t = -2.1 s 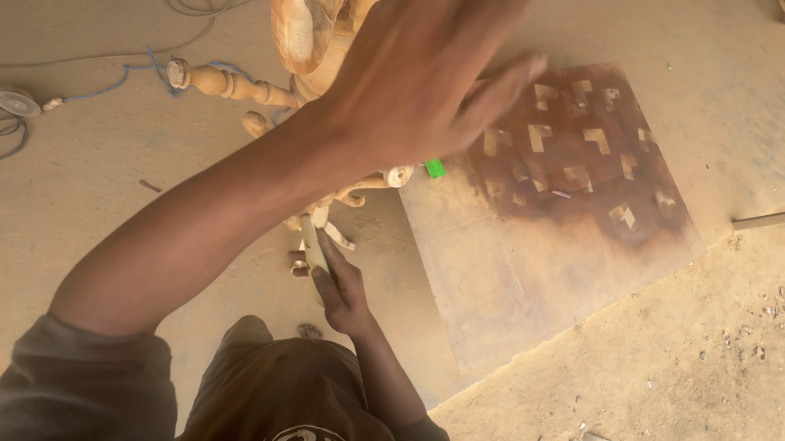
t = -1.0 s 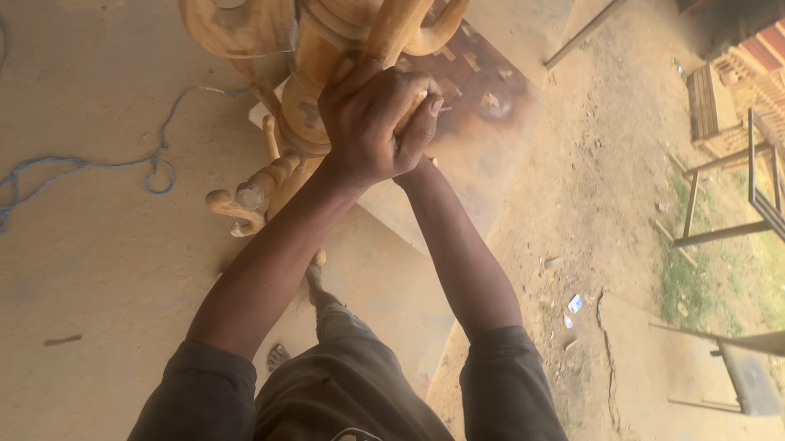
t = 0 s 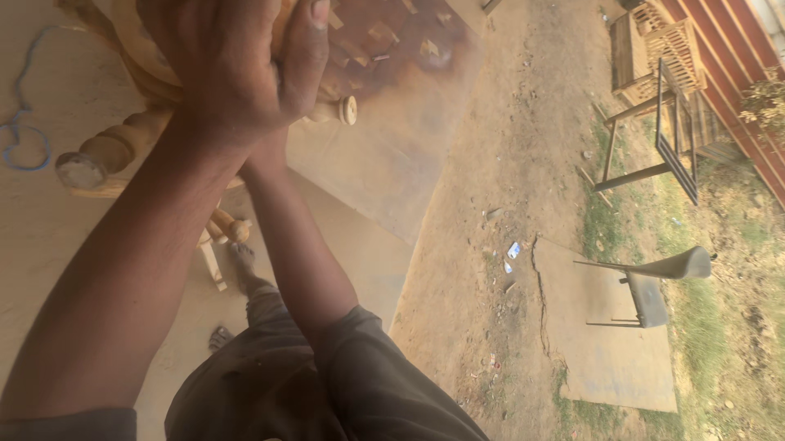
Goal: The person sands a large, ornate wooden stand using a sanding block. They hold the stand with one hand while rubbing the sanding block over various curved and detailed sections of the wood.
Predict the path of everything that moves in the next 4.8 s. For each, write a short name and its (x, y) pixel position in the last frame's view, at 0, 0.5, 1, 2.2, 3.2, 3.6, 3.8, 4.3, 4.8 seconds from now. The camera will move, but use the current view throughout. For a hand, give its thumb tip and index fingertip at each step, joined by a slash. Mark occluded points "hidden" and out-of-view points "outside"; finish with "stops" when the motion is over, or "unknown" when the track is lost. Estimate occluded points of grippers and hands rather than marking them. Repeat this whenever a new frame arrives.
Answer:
ornate wooden coat stand: (184, 104) (214, 109) (241, 113) outside (270, 33) (290, 64) (310, 36) (289, 27) (259, 41)
flat pale yellow sanding block: hidden hidden hidden (278, 92) hidden hidden (219, 100) (291, 198) (271, 196)
right hand: (219, 44)/(230, 25) (228, 31)/(233, 14) (221, 157)/(210, 82) (265, 149)/(243, 2) (264, 10)/outside (268, 25)/outside (194, 204)/(222, 133) (296, 236)/(310, 169) (265, 39)/(239, 8)

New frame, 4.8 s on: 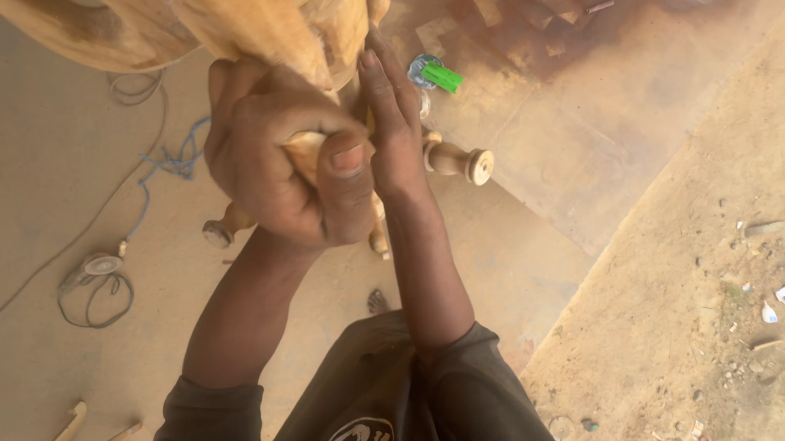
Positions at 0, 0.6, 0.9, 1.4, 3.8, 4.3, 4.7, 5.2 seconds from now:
ornate wooden coat stand: (329, 116) (299, 140) (320, 134) (388, 118) (304, 214) (313, 201) (320, 190) (328, 177)
flat pale yellow sanding block: (382, 234) (362, 226) (353, 223) (380, 168) hidden (378, 220) (388, 197) (418, 149)
left hand: (371, 147)/(350, 125) (344, 106)/(339, 74) (350, 118)/(348, 96) (333, 156)/(318, 126) (353, 105)/(347, 89) unknown
right hand: (376, 79)/(370, 34) (345, 117)/(344, 85) (348, 228)/(351, 168) (373, 224)/(401, 156) (309, 232)/(301, 178) (404, 245)/(416, 199) (393, 216)/(418, 164) (426, 147)/(440, 110)

